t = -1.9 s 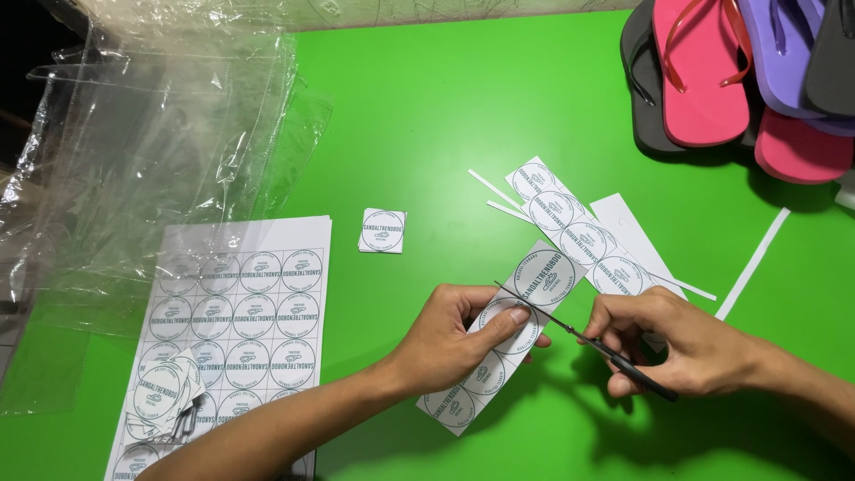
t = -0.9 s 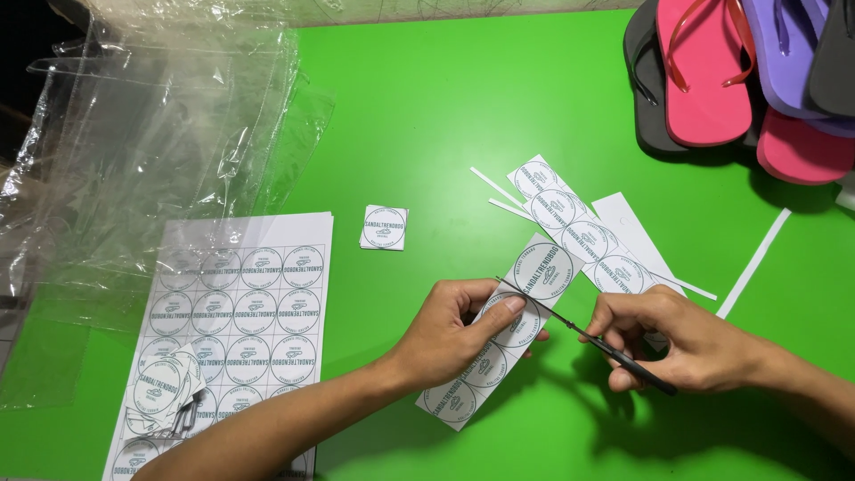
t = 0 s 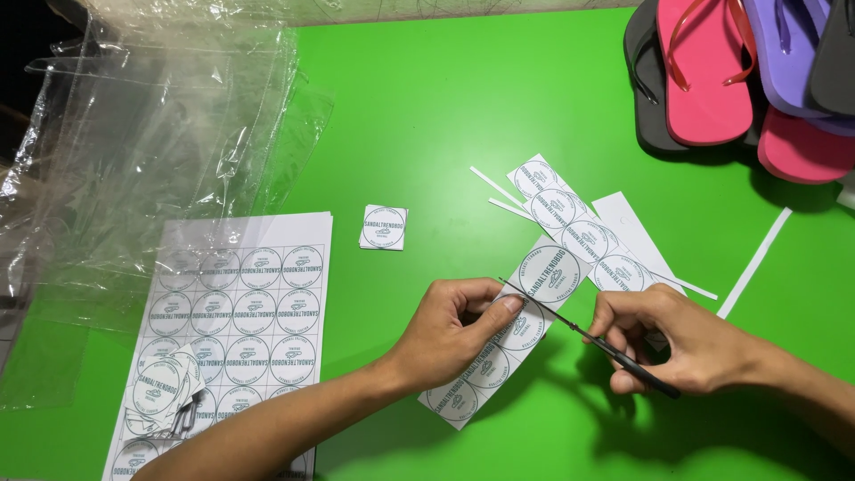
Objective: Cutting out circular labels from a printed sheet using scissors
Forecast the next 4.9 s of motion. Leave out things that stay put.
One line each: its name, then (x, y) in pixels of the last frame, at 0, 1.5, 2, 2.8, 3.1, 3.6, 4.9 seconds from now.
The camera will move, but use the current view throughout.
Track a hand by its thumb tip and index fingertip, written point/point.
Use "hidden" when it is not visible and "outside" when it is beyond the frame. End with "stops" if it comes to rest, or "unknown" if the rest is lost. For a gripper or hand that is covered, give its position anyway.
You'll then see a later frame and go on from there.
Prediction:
black-handled scissors: (596, 341) (594, 349) (594, 349) (593, 347) (594, 347) (592, 346) (617, 277)
strip of printed round labels: (504, 333) (516, 349) (516, 349) (512, 349) (512, 348) (503, 366) (508, 303)
cut square label: hidden hidden hidden hidden hidden (545, 287) (570, 275)
left hand: (520, 304)/(531, 317) (535, 322)/(551, 327) (536, 321)/(549, 328) (533, 316)/(543, 334) (533, 316)/(543, 334) (532, 316)/(538, 338) (512, 292)/(524, 287)
right hand: (606, 390)/(604, 354) (606, 395)/(592, 361) (606, 396)/(593, 360) (607, 394)/(599, 359) (606, 393)/(599, 359) (603, 394)/(598, 357) (605, 318)/(601, 281)

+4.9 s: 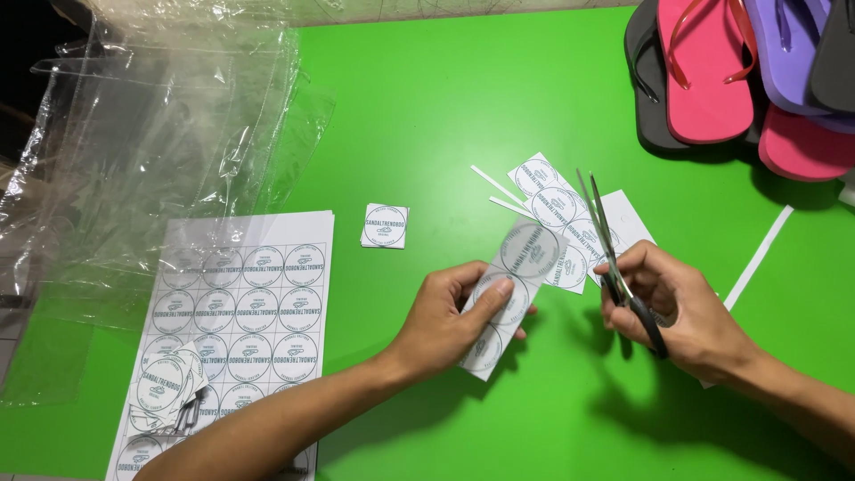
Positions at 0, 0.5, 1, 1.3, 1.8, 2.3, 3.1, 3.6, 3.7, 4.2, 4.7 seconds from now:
black-handled scissors: (616, 274) (599, 334) (599, 342) stops
strip of printed round labels: (508, 299) (510, 299) (521, 309) (521, 310) (520, 318) stops
left hand: (511, 288)/(523, 284) (516, 295)/(528, 294) (523, 307)/(533, 319) stops
right hand: (605, 314)/(600, 279) (593, 379)/(593, 337) (603, 389)/(598, 350) (605, 386)/(600, 350) (613, 391)/(600, 352) (613, 389)/(599, 350) (608, 390)/(603, 353) stops

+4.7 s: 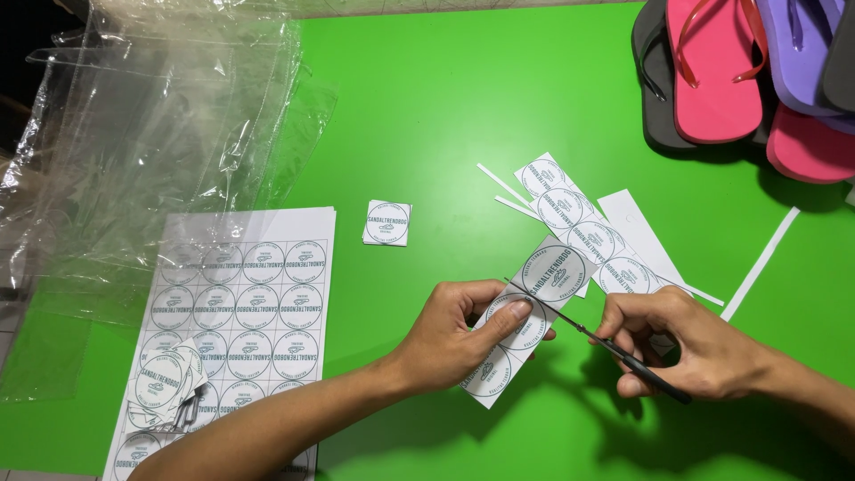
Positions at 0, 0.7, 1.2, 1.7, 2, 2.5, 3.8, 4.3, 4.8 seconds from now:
strip of printed round labels: (521, 321) (520, 320) (521, 317) (521, 317) (522, 317) (527, 325) (524, 325) (524, 328) (513, 349)

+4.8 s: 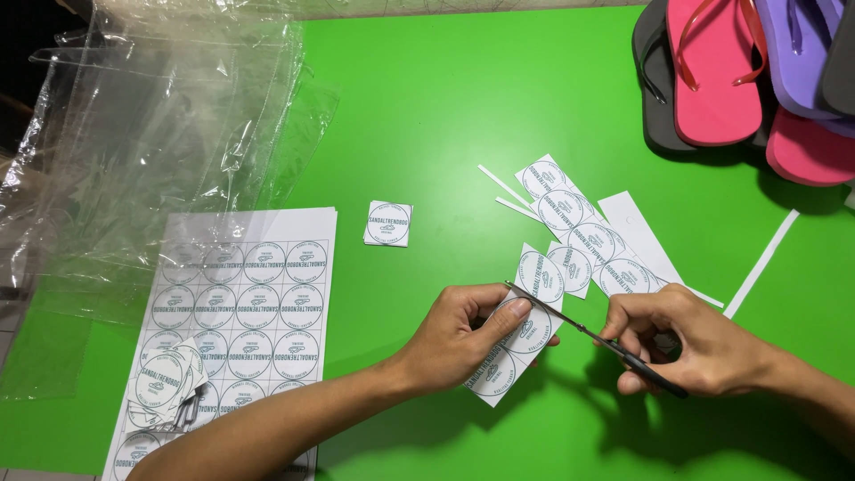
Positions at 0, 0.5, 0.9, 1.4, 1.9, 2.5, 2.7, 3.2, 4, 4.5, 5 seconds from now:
black-handled scissors: (603, 342) (614, 321) (603, 322) (623, 282) (597, 348) (594, 347) stops
strip of printed round labels: (513, 349) (515, 345) (531, 364) (519, 275) (517, 276) (530, 292) stops
cut square label: (538, 275) (491, 278) stops
left hand: (528, 306)/(543, 328) (531, 307)/(536, 333) (553, 345)/(554, 356) (517, 290)/(527, 283) (519, 292)/(528, 289) (532, 309)/(538, 313) (533, 309)/(541, 311) (534, 310)/(540, 314) (533, 309)/(543, 309) stops
right hand: (614, 392)/(619, 359) (609, 358)/(615, 334) (581, 366)/(595, 329) (609, 328)/(607, 297) (590, 395)/(585, 343) (598, 399)/(586, 347) (597, 397)/(586, 345) (599, 398)/(585, 347) (598, 397)/(588, 351) stops

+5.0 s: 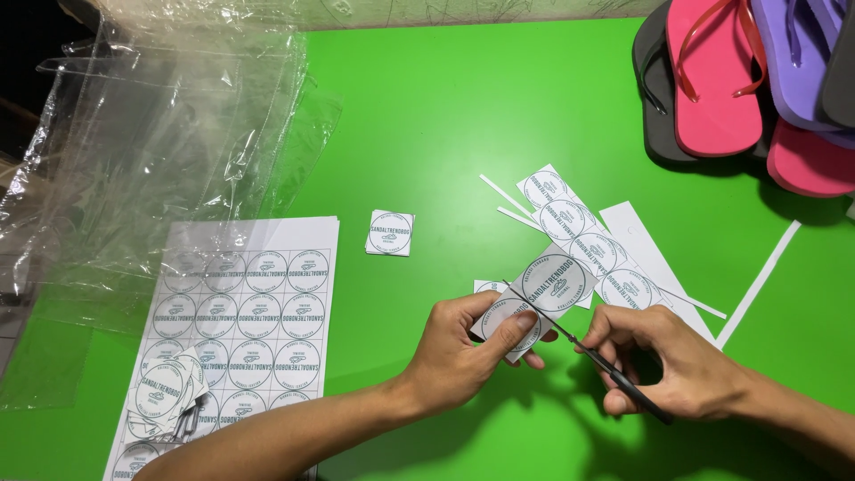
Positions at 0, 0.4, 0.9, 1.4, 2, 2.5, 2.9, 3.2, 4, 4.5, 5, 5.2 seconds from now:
strip of printed round labels: (529, 303) (530, 304) (530, 304) (528, 304) (530, 301) (535, 307) (539, 315) (537, 313) (536, 313) (535, 314) (523, 334) (522, 334)
left hand: (532, 319)/(545, 316) (532, 320)/(543, 319) (532, 318)/(543, 320) (531, 319)/(545, 314) (527, 309)/(537, 314) (524, 311)/(534, 319) (530, 320)/(540, 327) (529, 319)/(539, 326) (527, 317)/(535, 331) stops

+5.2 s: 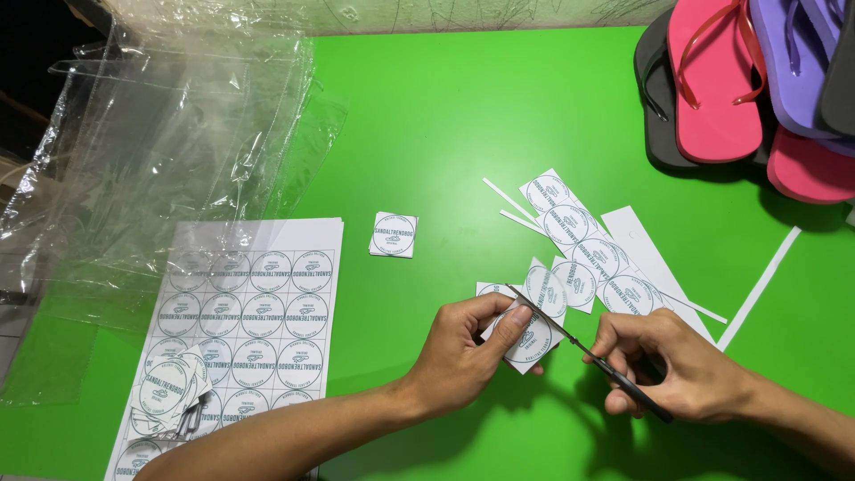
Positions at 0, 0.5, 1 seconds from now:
black-handled scissors: (596, 358) (642, 276) (669, 236)
strip of printed round labels: (524, 335) (512, 325) (509, 322)
left hand: (530, 315)/(536, 334) (513, 305)/(517, 321) (506, 303)/(511, 307)
right hand: (600, 408)/(602, 373) (624, 329)/(631, 276) (641, 275)/(669, 233)

